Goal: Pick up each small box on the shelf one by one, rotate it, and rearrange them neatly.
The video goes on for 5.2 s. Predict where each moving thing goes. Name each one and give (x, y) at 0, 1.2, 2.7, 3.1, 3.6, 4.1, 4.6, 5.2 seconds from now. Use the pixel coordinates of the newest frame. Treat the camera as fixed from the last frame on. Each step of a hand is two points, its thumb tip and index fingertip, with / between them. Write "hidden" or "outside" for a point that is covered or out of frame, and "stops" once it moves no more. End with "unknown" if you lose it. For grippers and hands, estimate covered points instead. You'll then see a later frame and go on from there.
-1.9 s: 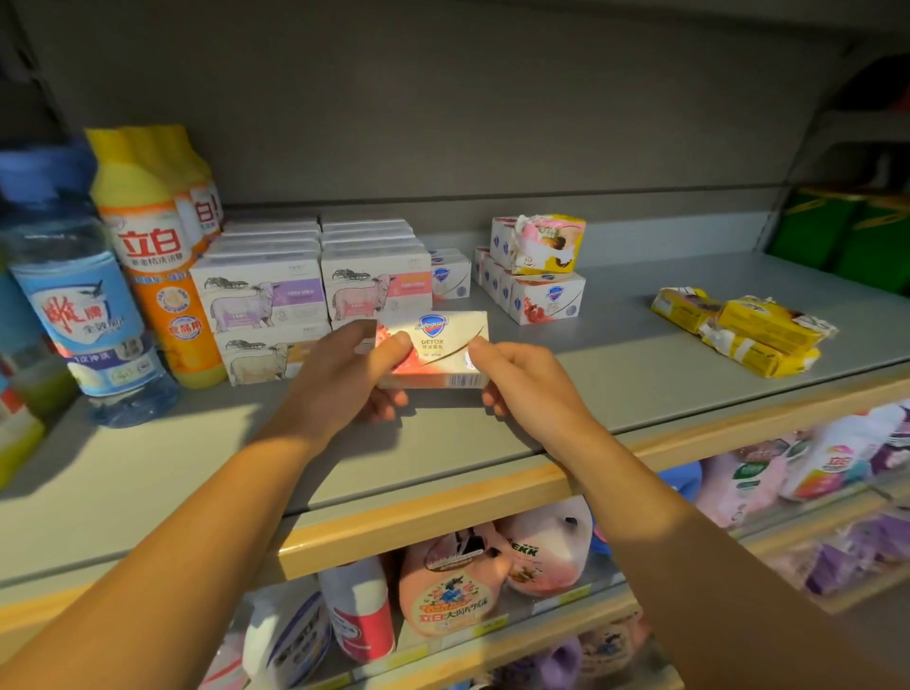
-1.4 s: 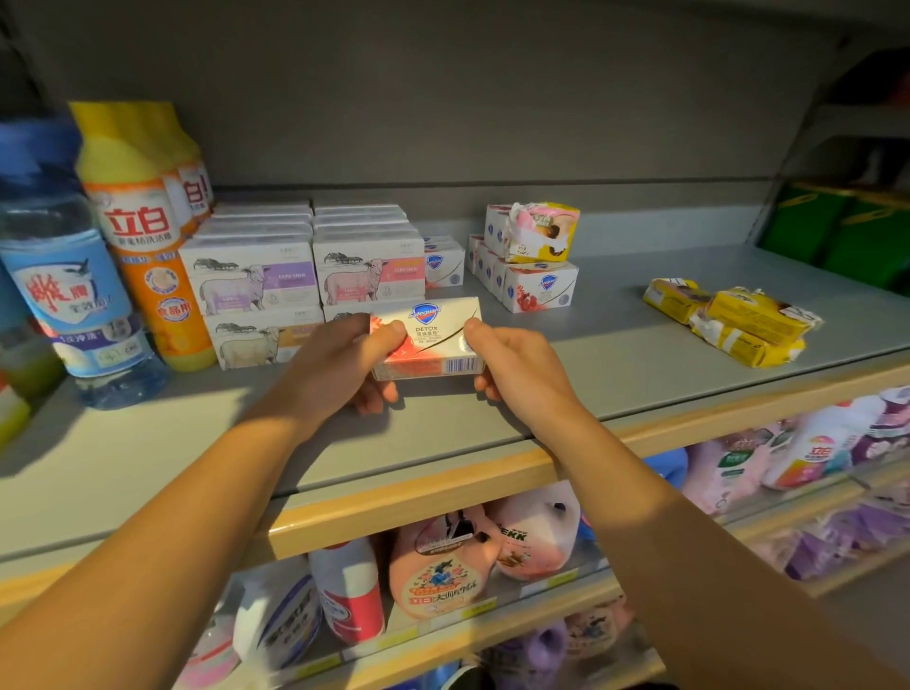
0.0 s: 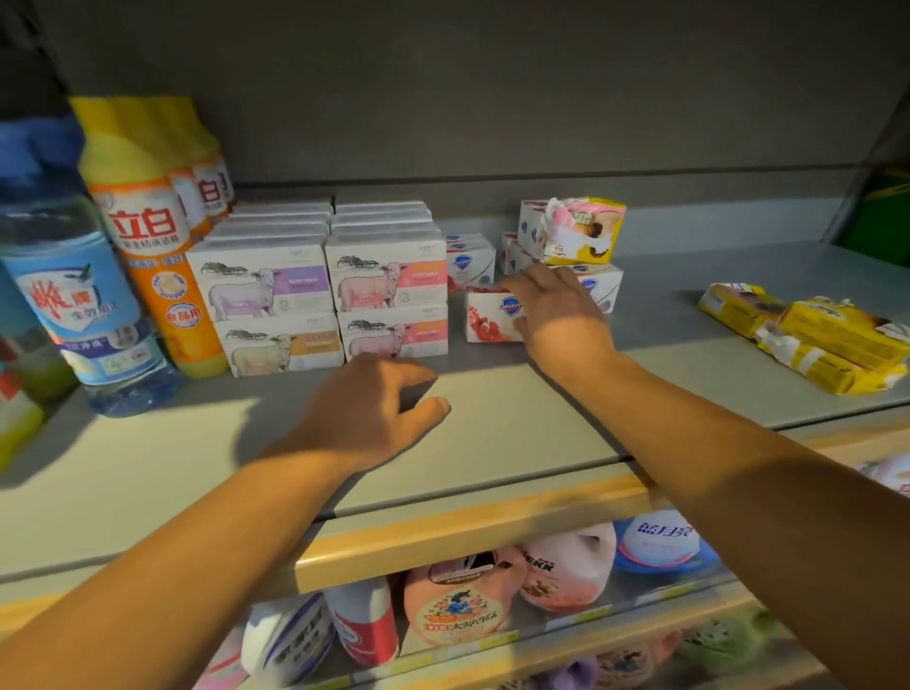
white and red Safeguard soap box: (496, 316) (474, 273) stops
yellow and pink soap packet: (583, 230) (560, 214) (398, 365) (422, 351) (420, 354) (666, 342) outside outside
left hand: (449, 397)/(423, 392) (449, 389)/(430, 392) (389, 322)/(402, 324) (392, 320)/(402, 350) (410, 341)/(413, 296) (614, 340)/(610, 296) (738, 405)/(715, 368) (740, 408)/(711, 378)
right hand: (524, 316)/(507, 273) (543, 217)/(549, 184) (430, 385)/(435, 324) (473, 307)/(440, 356) (449, 362)/(454, 310) (687, 342)/(685, 316) outside outside

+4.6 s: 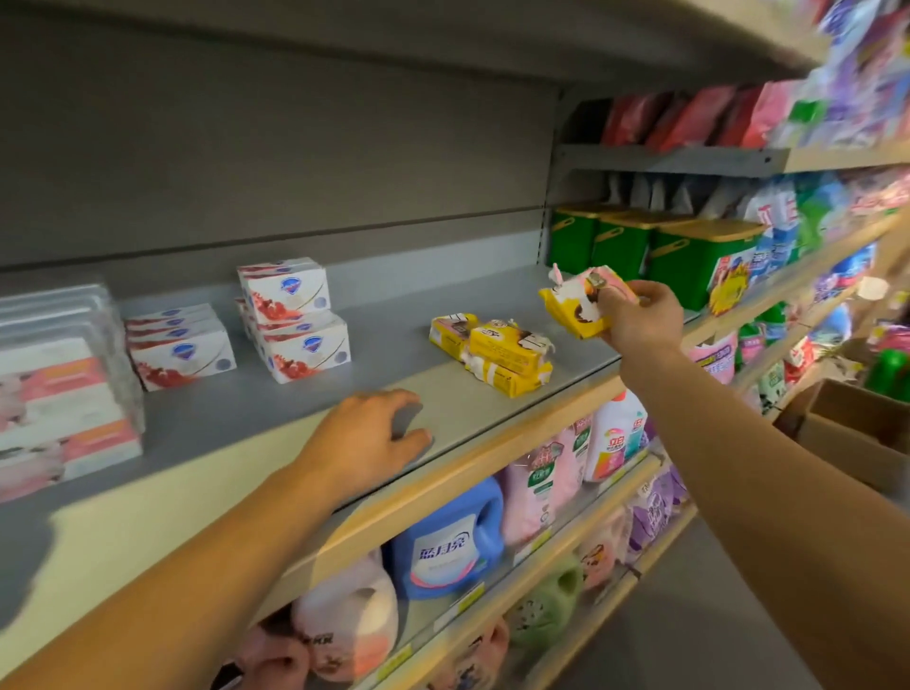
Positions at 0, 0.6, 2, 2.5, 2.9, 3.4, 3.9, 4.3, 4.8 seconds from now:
yellow and pink soap packet: (586, 300) (556, 347) stops
white and red Safeguard soap box: (309, 350) (309, 350) (296, 364) (251, 393) (256, 374) (248, 390) (240, 380) (266, 394) (259, 399)
left hand: (431, 431)/(420, 400) (430, 435)/(421, 409) (264, 369)/(262, 349) (216, 387)/(230, 381) (202, 363)/(218, 372) (212, 381)/(214, 362) (224, 393)/(208, 347) (215, 409)/(207, 373) (198, 481)/(194, 453)
right hand: (602, 288)/(622, 286) (579, 311)/(593, 305) (379, 389)/(397, 368) (283, 387)/(265, 337) (289, 353)/(288, 368) (291, 371)/(281, 361) (296, 398)/(277, 341) (306, 396)/(287, 355) (300, 397)/(279, 367)

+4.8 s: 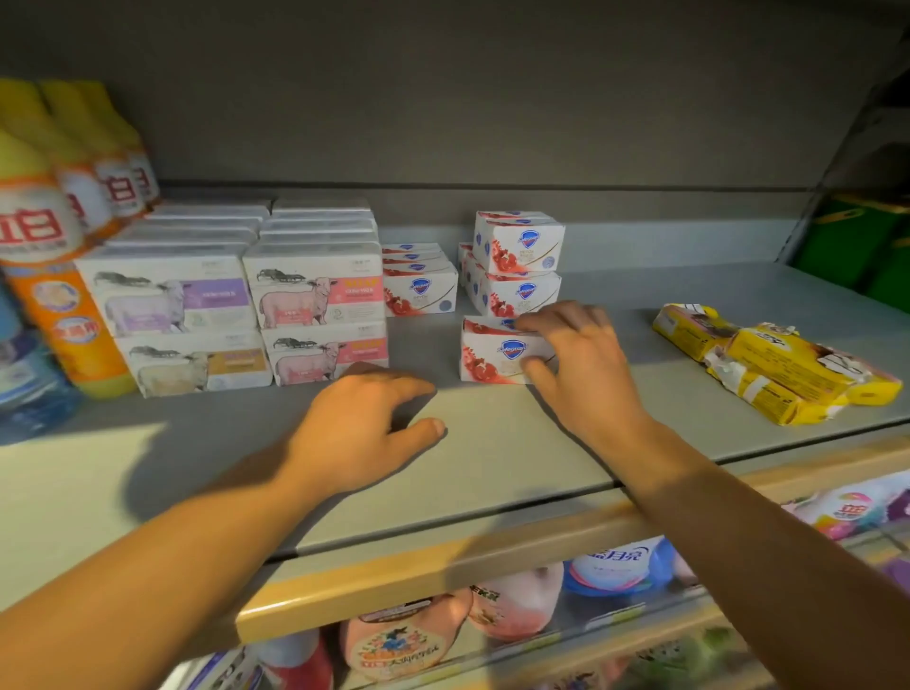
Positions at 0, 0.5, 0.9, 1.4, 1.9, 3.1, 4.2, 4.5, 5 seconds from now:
white and red Safeguard soap box: (505, 351) (417, 309) (407, 299) (418, 296) stops
white and red Safeguard soap box: (525, 246) (525, 246) (525, 246) (511, 246) (519, 246) (443, 372) (457, 389) (480, 383) (442, 333)
left hand: (447, 417)/(435, 387) (450, 418)/(439, 387) (451, 413)/(437, 391) (452, 399)/(414, 400) (450, 394)/(415, 396) (385, 320)/(411, 360) (420, 378)/(426, 337) (420, 385)/(416, 354) (447, 423)/(435, 388)
right hand: (532, 358)/(518, 322) (451, 314)/(442, 281) (438, 303)/(426, 268) (513, 236)/(524, 203) (534, 260)/(543, 217) (482, 371)/(478, 357) (483, 392)/(487, 342) (512, 380)/(501, 330) (465, 321)/(456, 285)

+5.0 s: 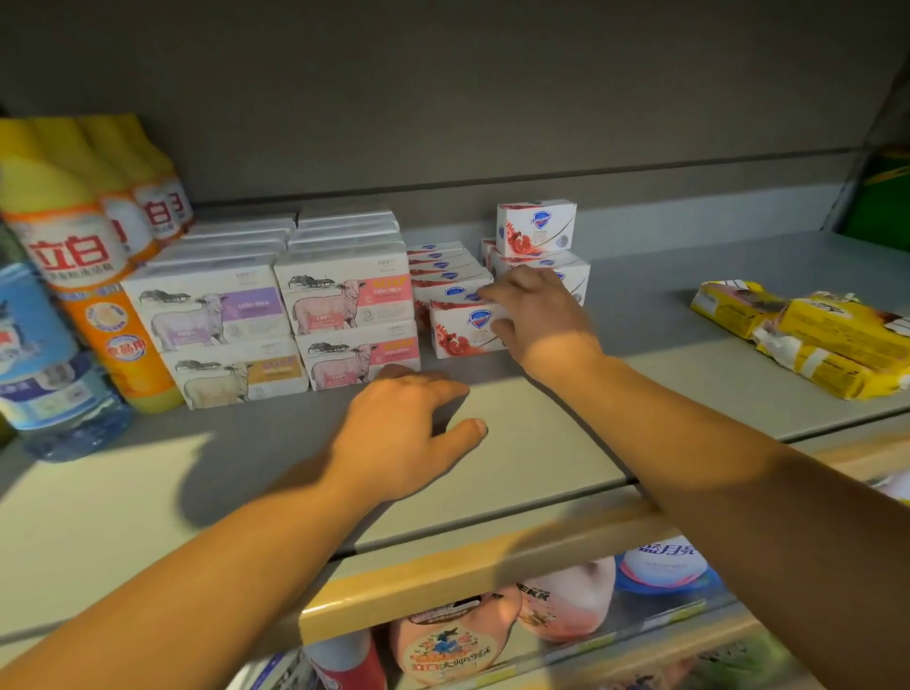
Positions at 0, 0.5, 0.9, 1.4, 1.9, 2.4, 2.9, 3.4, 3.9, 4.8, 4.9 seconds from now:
white and red Safeguard soap box: (473, 326) (453, 313) (453, 303) stops
white and red Safeguard soap box: (559, 277) (559, 277) (542, 288) (563, 290) (488, 385) (477, 359) (486, 368) (492, 352) (521, 361) (457, 329) (462, 321)
left hand: (485, 417)/(470, 384) (486, 416)/(473, 386) (487, 406)/(467, 384) (484, 402)/(467, 376) (450, 358)/(456, 338) (414, 314)/(440, 365) (421, 316)/(447, 372) (452, 363)/(445, 291) (456, 382)/(447, 359) (500, 435)/(491, 392) (499, 434)/(490, 393)
right hand: (495, 315)/(483, 279) (475, 304)/(464, 272) (552, 303)/(557, 259) (577, 285)/(582, 258) (511, 361)/(509, 347) (526, 344)/(511, 356) (538, 347)/(518, 340) (526, 369)/(531, 313) (552, 352)/(536, 319) (479, 336)/(473, 290) (485, 314)/(486, 274)

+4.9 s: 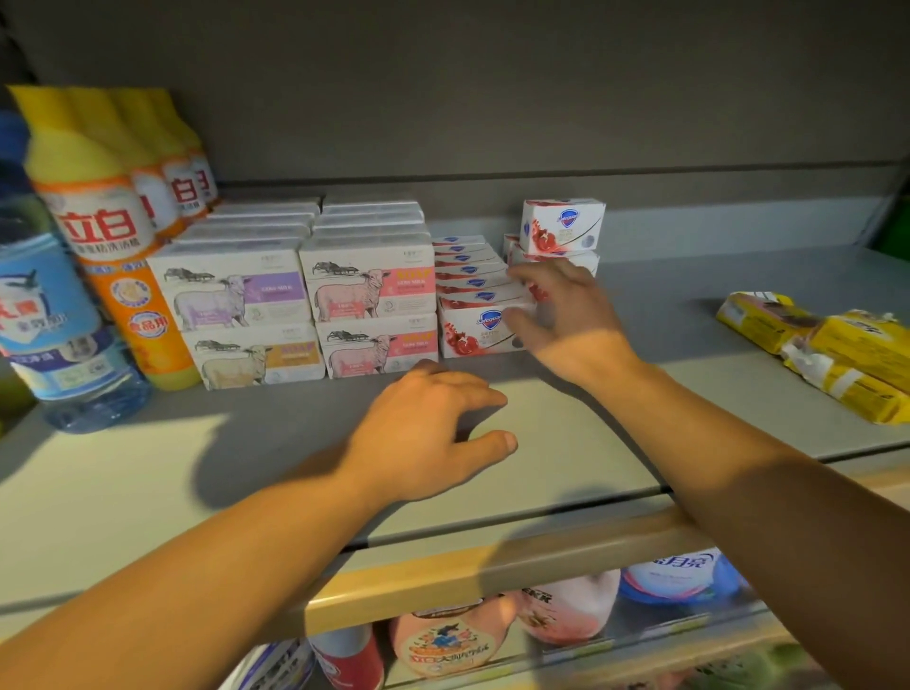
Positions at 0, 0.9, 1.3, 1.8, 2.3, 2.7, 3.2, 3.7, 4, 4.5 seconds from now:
white and red Safeguard soap box: (563, 226) (553, 219) (522, 325) (483, 361) (507, 355) (507, 362) (522, 340) (568, 299) (504, 243) (451, 215)
left hand: (517, 435)/(509, 392) (467, 353)/(476, 341) (471, 324)/(477, 310) (452, 325)/(457, 340) (453, 303)/(468, 369) (453, 306)/(468, 347) (475, 346)/(480, 296) (491, 375)/(480, 345) (518, 417)/(508, 380) (511, 414)/(512, 367)
right hand: (507, 312)/(510, 271) (556, 227)/(553, 192) (510, 336)/(514, 282) (501, 403)/(517, 307) (554, 319)/(525, 355) (540, 344)/(533, 321) (537, 355)/(551, 298) (575, 318)/(589, 262) (522, 256)/(521, 215) (459, 223)/(460, 193)

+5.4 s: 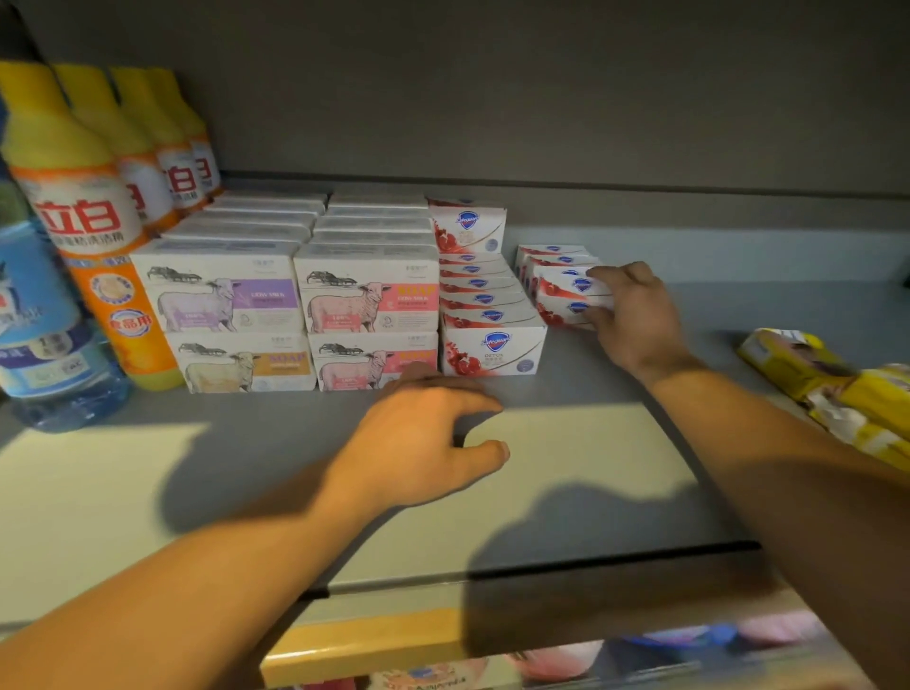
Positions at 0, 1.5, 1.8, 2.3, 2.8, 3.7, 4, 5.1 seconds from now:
white and red Safeguard soap box: (573, 294) (509, 399) (503, 418) (507, 397) (465, 398) (496, 349) (531, 251) (484, 270)
left hand: (504, 445)/(503, 402) (445, 332)/(475, 379) (464, 348)/(476, 380) (472, 388)/(477, 331) (438, 373)/(441, 347) (441, 360)/(433, 332) (502, 445)/(489, 402) (480, 400)/(478, 405)
right hand: (592, 310)/(596, 270) (576, 377)/(540, 387) (560, 399)/(553, 360) (544, 421)/(550, 345) (526, 358)/(525, 320) (522, 355)/(518, 292) (552, 267)/(560, 215) (569, 297)/(574, 255)

